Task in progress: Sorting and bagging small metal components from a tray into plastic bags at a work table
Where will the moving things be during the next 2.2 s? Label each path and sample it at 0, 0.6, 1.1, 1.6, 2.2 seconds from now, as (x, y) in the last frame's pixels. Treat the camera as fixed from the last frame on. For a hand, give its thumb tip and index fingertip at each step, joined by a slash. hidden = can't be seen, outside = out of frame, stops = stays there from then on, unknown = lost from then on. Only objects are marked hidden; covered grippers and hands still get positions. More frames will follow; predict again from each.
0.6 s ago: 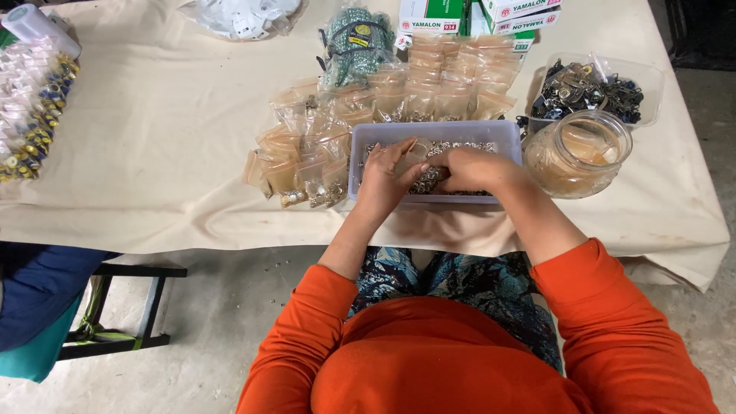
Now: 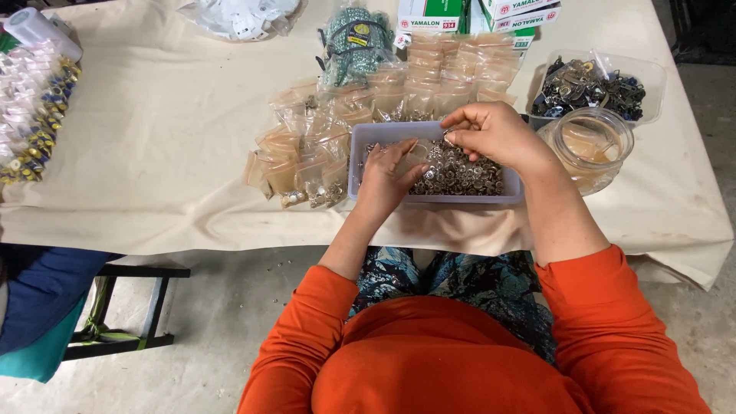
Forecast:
small silver metal component: (446, 135) (423, 140) hidden hidden hidden
right hand: (452, 140)/(446, 132) (429, 141)/(424, 132) (450, 140)/(446, 136) (453, 176)/(447, 170) (432, 143)/(428, 140)

